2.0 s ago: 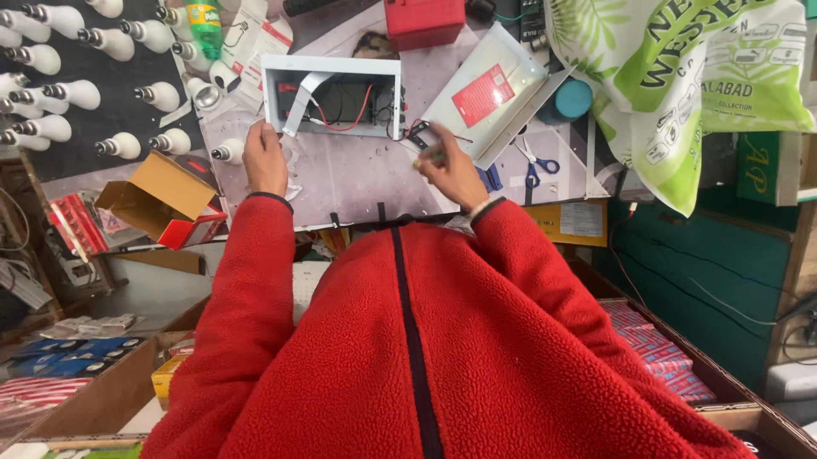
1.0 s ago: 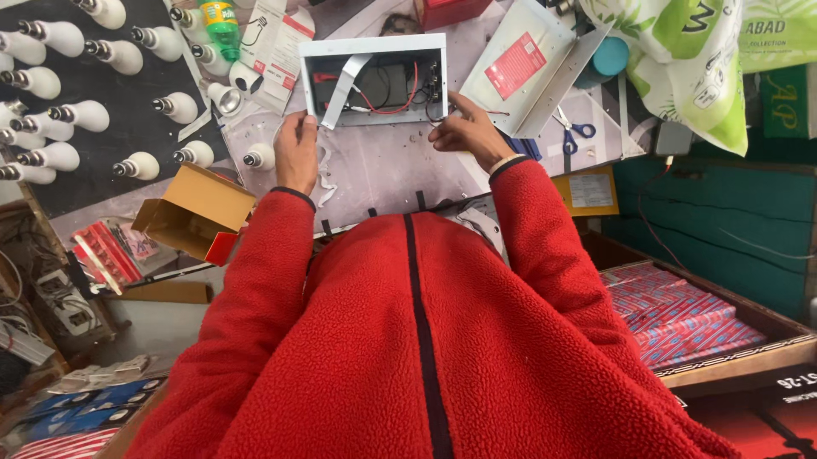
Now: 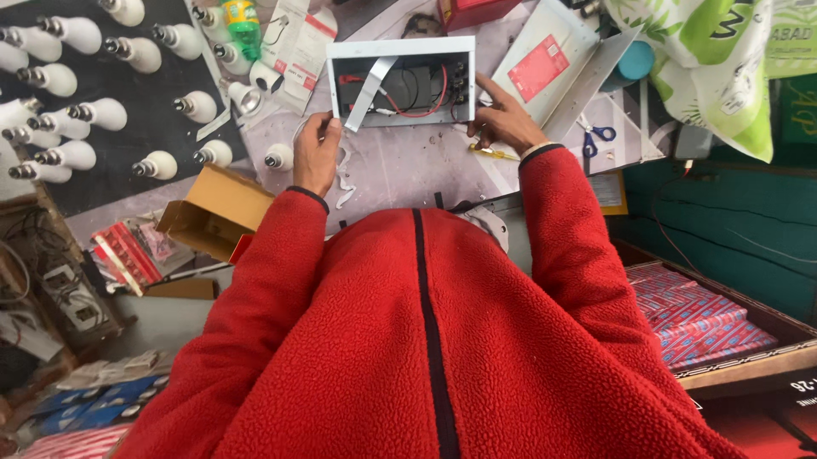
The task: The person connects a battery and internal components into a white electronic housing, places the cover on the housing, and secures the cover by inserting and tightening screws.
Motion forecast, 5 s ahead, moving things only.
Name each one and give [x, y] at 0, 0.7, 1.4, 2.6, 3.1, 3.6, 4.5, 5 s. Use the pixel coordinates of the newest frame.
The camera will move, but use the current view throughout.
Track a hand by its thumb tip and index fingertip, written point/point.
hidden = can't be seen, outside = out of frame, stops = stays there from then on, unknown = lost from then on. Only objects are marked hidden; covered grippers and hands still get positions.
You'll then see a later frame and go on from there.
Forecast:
white metal strap bracket: [368, 92] [368, 92] [368, 92] [376, 78] [377, 79] [376, 84] [398, 92] [393, 94]
crumpled white tape strip: [345, 185] [356, 193] [367, 202] [432, 147] [415, 141] stops
left hand: [336, 119]/[339, 118] [350, 181]/[339, 167] [358, 198]/[355, 195] [366, 115]/[357, 90] [363, 125]/[360, 100] [366, 141]/[356, 124] [401, 132]/[397, 116] [399, 130]/[390, 121]
right hand: [480, 121]/[471, 73] [460, 187]/[456, 177] [370, 188]/[373, 170] [423, 143]/[438, 151] [399, 121]/[394, 102] [403, 123]/[410, 120] [404, 136]/[404, 132] [402, 146]/[409, 137]

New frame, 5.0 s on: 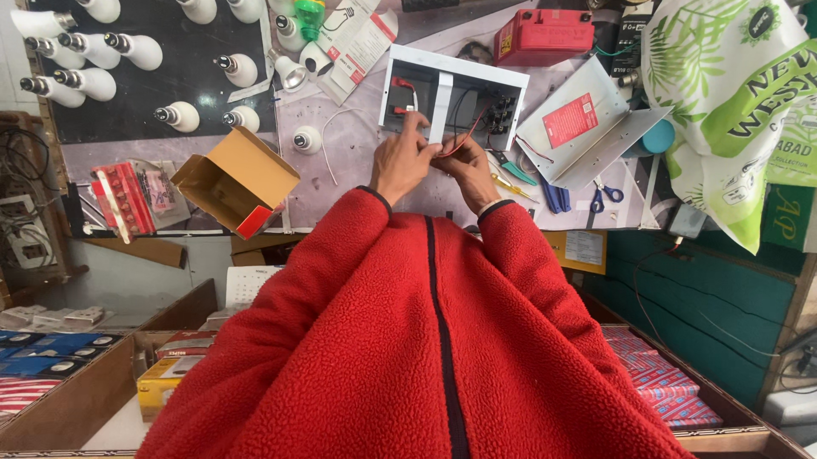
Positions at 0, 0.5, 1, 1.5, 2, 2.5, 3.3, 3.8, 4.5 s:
crumpled white tape strip: [440, 158] [440, 158] [440, 158] [440, 158] [440, 158] [440, 158] [440, 158] [440, 158] [422, 153]
left hand: [439, 143]/[431, 133] [427, 144]/[433, 139] [423, 142]/[437, 64] [399, 124]/[383, 83] [437, 119]/[379, 109] [437, 120]/[382, 112] [436, 124]/[383, 114] [375, 152]/[359, 128] [357, 190]/[359, 181]
right hand: [435, 159]/[445, 152] [425, 152]/[434, 135] [424, 141]/[435, 139] [426, 135]/[435, 124] [438, 141]/[440, 149] [435, 107]/[450, 86] [432, 111]/[453, 94] [441, 133]/[457, 114] [425, 159]/[428, 154]

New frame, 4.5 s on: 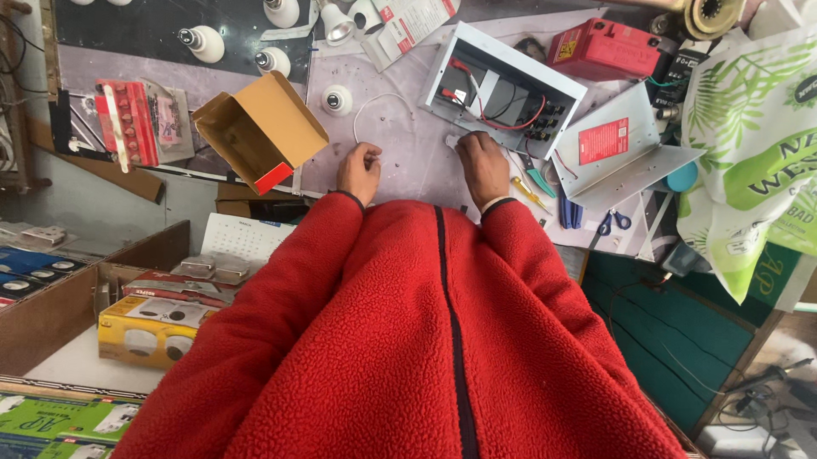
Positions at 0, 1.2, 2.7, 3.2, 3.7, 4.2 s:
white metal housing: [503, 92] [503, 92] [493, 118] [495, 115] [497, 115] [496, 105]
white metal strap bracket: [484, 93] [484, 93] [484, 93] [474, 128] [470, 120] [471, 118]
crumpled white tape strip: [453, 140] [491, 165] hidden hidden hidden hidden
left hand: [377, 163]/[380, 154] [362, 181]/[366, 172] [433, 109]/[453, 84] [431, 104]/[448, 94] [467, 96]/[479, 67] [446, 150]/[487, 97]
right hand: [458, 148]/[462, 144] [498, 170]/[504, 165] [536, 156]/[564, 151] [476, 135]/[492, 101] [471, 131]/[489, 104] [485, 122]/[492, 97]

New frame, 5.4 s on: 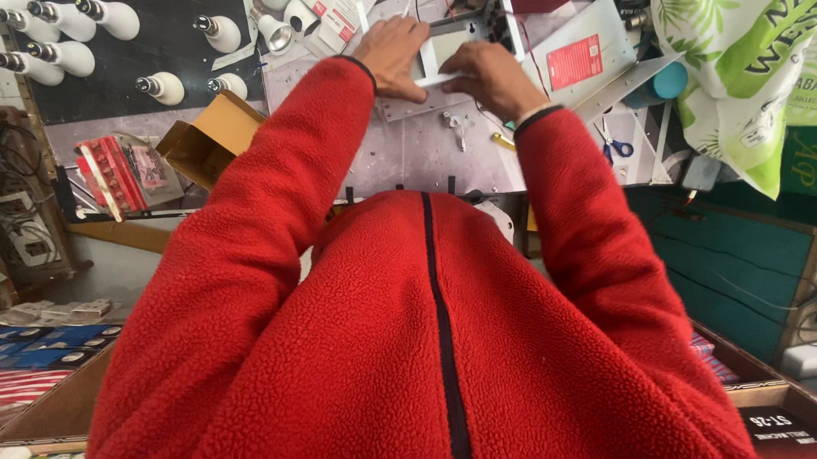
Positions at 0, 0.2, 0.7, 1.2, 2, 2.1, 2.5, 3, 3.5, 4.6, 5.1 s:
white metal housing: [444, 57] [445, 57] [440, 49] [442, 50] [441, 52] [441, 52] [440, 44] [439, 36] [441, 39] stops
white metal strap bracket: [417, 66] [429, 40] [420, 21] stops
left hand: [425, 97]/[423, 44] [426, 81]/[427, 32] [421, 69]/[420, 34] [422, 67]/[416, 36] [421, 68]/[416, 30] [420, 68]/[415, 35] [419, 70]/[420, 19] [418, 69]/[419, 21] [417, 69]/[418, 21] [415, 64]/[418, 14] [415, 65]/[430, 19]
right hand: [444, 88]/[443, 74] [445, 69]/[445, 60] [437, 45]/[438, 34] [439, 47]/[439, 38] [439, 49]/[439, 39] [438, 49]/[438, 41] [440, 53]/[441, 46] [439, 54]/[434, 51] [436, 52]/[436, 53] stops

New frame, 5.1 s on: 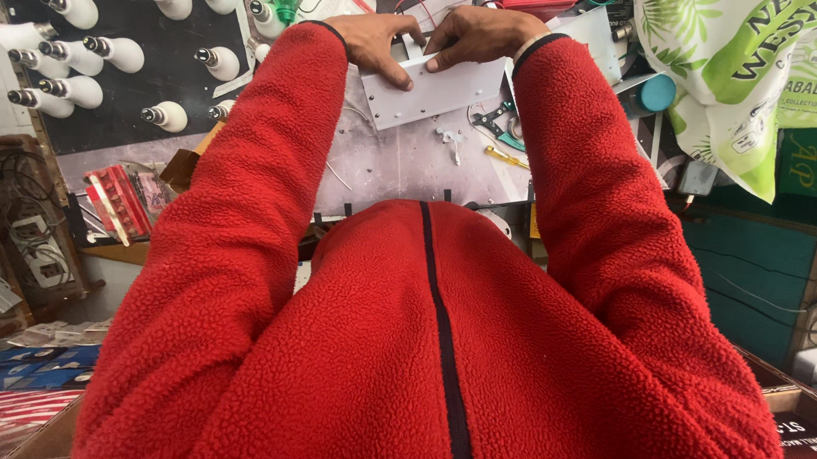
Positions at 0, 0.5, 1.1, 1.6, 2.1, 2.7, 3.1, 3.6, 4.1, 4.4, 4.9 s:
small screw: hidden hidden hidden hidden hidden hidden [373, 166] [425, 81] stops
right hand: [428, 69]/[426, 73] [427, 74]/[430, 74] [428, 72]/[427, 73] [428, 71]/[428, 71] [426, 63]/[427, 51] [369, 177]/[368, 164] [374, 172]/[376, 170] [425, 81]/[428, 78] stops

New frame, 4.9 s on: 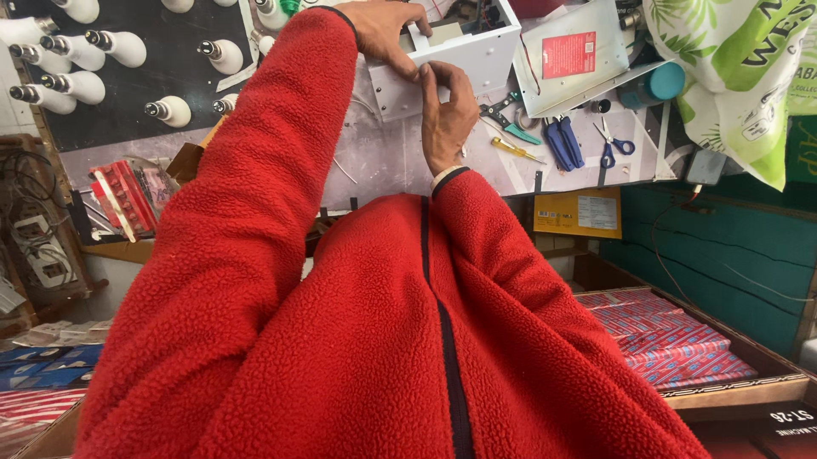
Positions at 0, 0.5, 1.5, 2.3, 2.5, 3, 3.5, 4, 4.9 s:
white metal housing: [440, 54] [440, 53] [434, 59] [432, 63] stops
white metal strap bracket: [419, 37] [418, 37] [423, 69] [420, 82] [418, 80] [419, 78] [420, 82] stops
small screw: [425, 68] [425, 69] [429, 100] hidden hidden hidden hidden hidden hidden
left hand: [412, 78]/[427, 32] [412, 79]/[426, 34] [417, 107]/[429, 57] [410, 121]/[422, 67] [410, 123]/[423, 64] [408, 123]/[423, 52] [411, 132]/[421, 53] [410, 128]/[423, 56] [408, 124]/[425, 54]
right hand: [426, 68]/[429, 69] [427, 69]/[428, 70] [429, 101]/[433, 102] [434, 126]/[426, 114] [438, 114]/[432, 114] [418, 99]/[419, 105] [433, 125]/[425, 136] [423, 120]/[421, 125] [490, 18]/outside

